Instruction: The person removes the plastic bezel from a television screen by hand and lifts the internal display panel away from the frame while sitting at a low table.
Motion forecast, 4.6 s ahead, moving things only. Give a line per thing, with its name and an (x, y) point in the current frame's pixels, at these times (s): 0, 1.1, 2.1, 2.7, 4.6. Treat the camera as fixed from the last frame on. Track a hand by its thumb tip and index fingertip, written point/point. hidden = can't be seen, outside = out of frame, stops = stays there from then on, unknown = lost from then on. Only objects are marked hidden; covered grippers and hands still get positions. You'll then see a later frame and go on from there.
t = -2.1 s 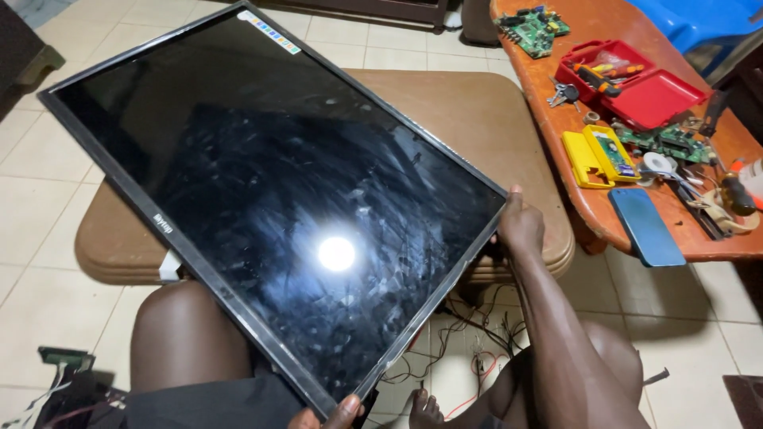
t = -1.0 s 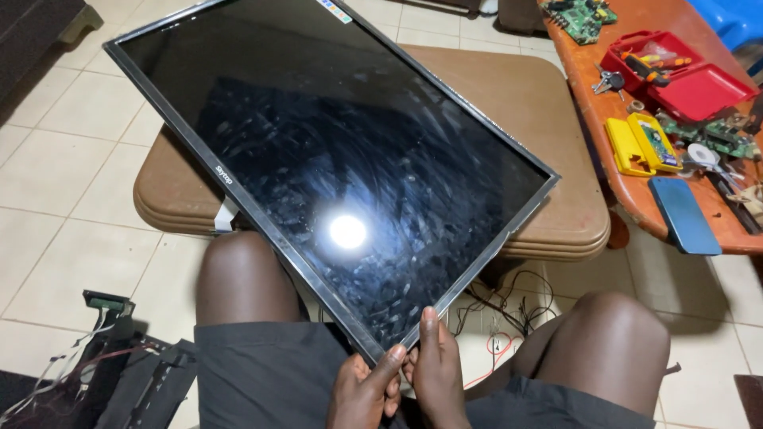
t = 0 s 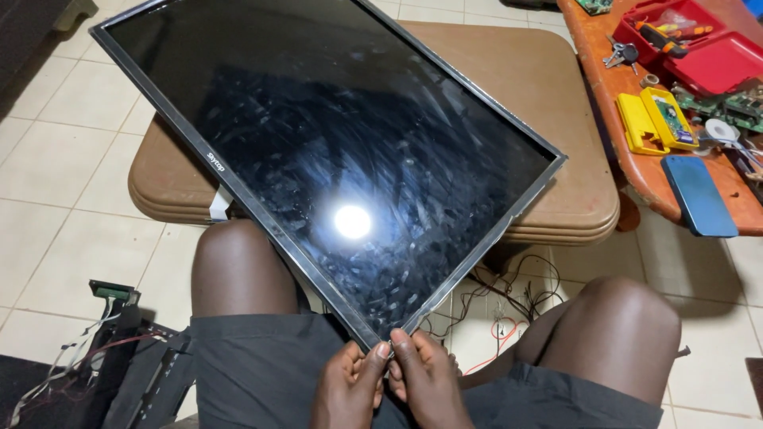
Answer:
black TV display panel: (334, 141) (338, 144) (333, 141) (340, 135) (393, 134)
dark plastic TV bezel: (331, 143) (335, 146) (330, 143) (335, 136) (384, 134)
left hand: (384, 347)/(375, 373) (381, 339)/(368, 343) (397, 339)/(375, 366) (406, 334)/(384, 375) (373, 370)/(343, 326)
right hand: (396, 334)/(401, 367) (397, 331)/(399, 366) (440, 286)/(431, 318) (448, 281)/(435, 312) (482, 260)/(497, 268)

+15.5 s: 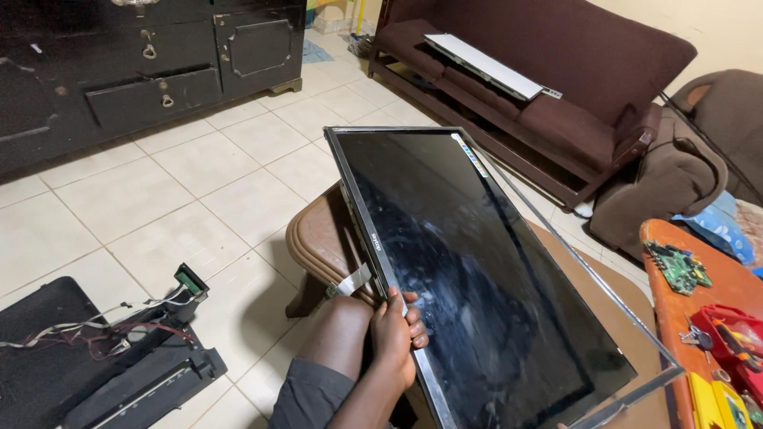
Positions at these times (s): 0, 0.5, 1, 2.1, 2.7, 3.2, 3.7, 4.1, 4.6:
dark plastic TV bezel: (483, 274) (479, 278) (474, 289) (460, 278) (464, 279) (467, 274) stops
left hand: (393, 288)/(413, 300) (392, 291)/(415, 301) (408, 309)/(411, 318) (425, 331)/(383, 308) (432, 336)/(385, 311) outside outside outside outside

